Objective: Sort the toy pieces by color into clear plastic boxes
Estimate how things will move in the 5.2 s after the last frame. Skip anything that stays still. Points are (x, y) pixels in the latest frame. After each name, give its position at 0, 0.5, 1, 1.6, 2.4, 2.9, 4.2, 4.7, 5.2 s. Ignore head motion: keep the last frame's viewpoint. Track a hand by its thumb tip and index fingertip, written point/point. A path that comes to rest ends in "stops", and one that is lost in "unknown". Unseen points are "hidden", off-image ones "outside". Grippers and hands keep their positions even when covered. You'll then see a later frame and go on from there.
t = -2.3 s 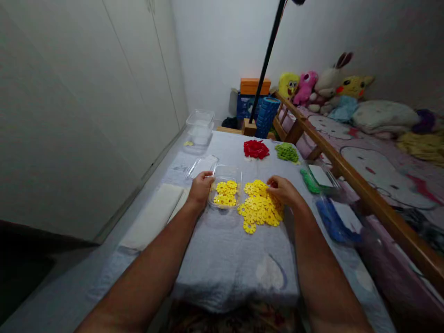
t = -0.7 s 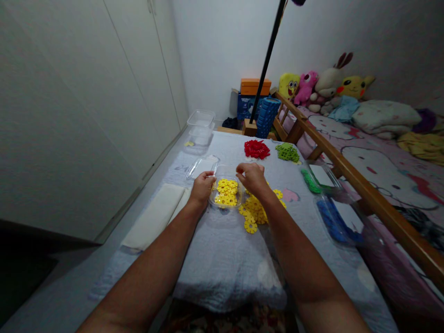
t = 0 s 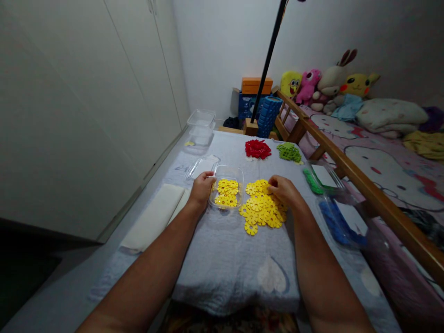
yellow flower-shaped piece: (266, 188) (231, 184) (225, 186) hidden hidden hidden hidden hidden hidden
yellow flower-shaped piece: hidden hidden hidden (277, 195) (234, 185) (233, 185) hidden hidden hidden
yellow flower-shaped piece: hidden hidden hidden hidden hidden hidden (263, 184) (232, 194) hidden
right hand: (269, 189)/(268, 187) (235, 184)/(231, 183) (230, 183)/(229, 182) (281, 196)/(280, 195) (240, 185)/(237, 186) (238, 183)/(234, 182) (265, 180)/(269, 183) (235, 194)/(234, 195) (255, 187)/(253, 188)

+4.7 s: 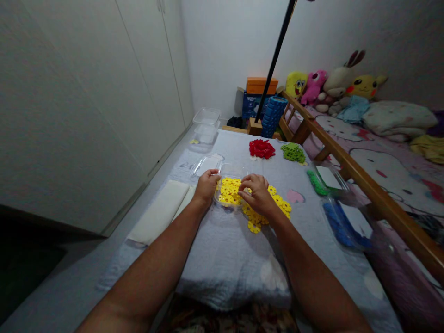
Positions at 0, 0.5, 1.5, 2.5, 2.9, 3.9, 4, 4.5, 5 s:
yellow flower-shaped piece: hidden hidden hidden (253, 189) (253, 189) (230, 185) (228, 186) hidden hidden
right hand: (240, 192)/(238, 193) (259, 186)/(257, 187) (253, 186)/(254, 189) (264, 174)/(261, 173) (254, 192)/(252, 186) (234, 185)/(232, 184) (233, 187)/(229, 185) (253, 176)/(250, 176) (263, 189)/(260, 182)

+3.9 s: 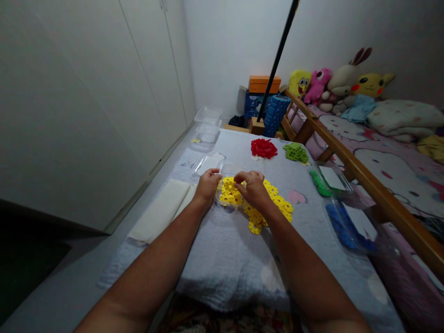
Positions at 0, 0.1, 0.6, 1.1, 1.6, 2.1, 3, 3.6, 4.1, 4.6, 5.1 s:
yellow flower-shaped piece: hidden hidden hidden (264, 184) (263, 185) (241, 182) hidden hidden hidden hidden hidden
yellow flower-shaped piece: hidden hidden hidden hidden hidden hidden (263, 184) (261, 184) (257, 176) (236, 188) hidden
right hand: (236, 185)/(233, 184) (234, 186)/(231, 185) (255, 176)/(251, 175) (264, 188)/(262, 182) (266, 186)/(264, 186) (246, 180)/(244, 179) (269, 181)/(267, 178) (265, 183)/(268, 184) (258, 174)/(262, 176) (241, 192)/(240, 192) (257, 184)/(255, 180)

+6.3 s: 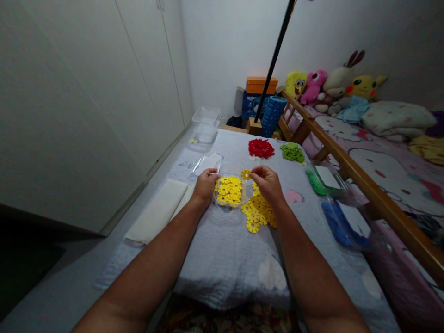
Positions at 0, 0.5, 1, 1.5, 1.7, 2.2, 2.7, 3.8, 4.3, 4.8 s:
yellow flower-shaped piece: (246, 175) (237, 179) hidden hidden hidden hidden hidden hidden hidden hidden
yellow flower-shaped piece: hidden hidden (255, 186) (256, 186) (256, 186) (246, 173) (230, 179) hidden hidden hidden
yellow flower-shaped piece: hidden hidden hidden hidden hidden hidden hidden (269, 189) (266, 186) (234, 182)
right hand: (249, 174)/(250, 175) (243, 179)/(239, 179) (256, 174)/(252, 172) (258, 188)/(257, 186) (260, 186)/(258, 184) (251, 173)/(250, 174) (235, 172)/(232, 176) (272, 190)/(269, 188) (269, 186)/(266, 186) (240, 186)/(236, 185)

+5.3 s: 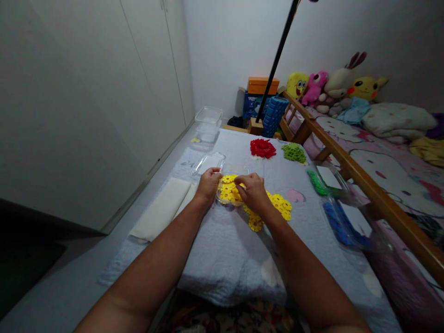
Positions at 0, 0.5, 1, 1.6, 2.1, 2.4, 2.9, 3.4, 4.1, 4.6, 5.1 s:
pile of yellow flower-shaped pieces: (268, 209) (268, 209) (268, 209) (270, 208) (276, 205) (277, 199) stops
yellow flower-shaped piece: hidden hidden hidden hidden hidden hidden (258, 192) (250, 179) (239, 180) hidden hidden
right hand: (238, 186)/(232, 183) (265, 188)/(260, 185) (263, 195)/(259, 190) (239, 218)/(243, 199) (246, 203)/(247, 198) (250, 194)/(252, 190) (255, 189)/(255, 189) (252, 175)/(251, 178) (254, 176)/(250, 174) (280, 202)/(282, 201) (280, 204)/(282, 203)

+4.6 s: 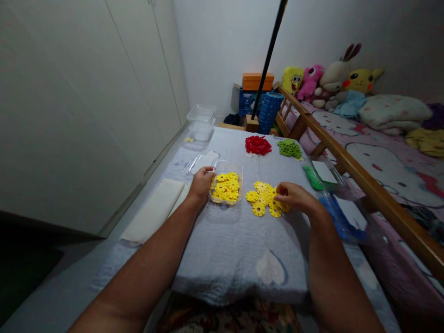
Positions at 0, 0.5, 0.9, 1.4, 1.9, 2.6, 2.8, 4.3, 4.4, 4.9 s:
yellow flower-shaped piece: (273, 198) (271, 199) (259, 186) (228, 181) hidden hidden hidden hidden hidden hidden
right hand: (275, 199)/(277, 197) (275, 200)/(277, 199) (262, 186)/(265, 186) (233, 182)/(230, 182) (254, 177)/(250, 176) (253, 195)/(251, 191) (254, 192)/(251, 188) (254, 183)/(249, 182) (252, 187)/(249, 185) (253, 188)/(250, 188)

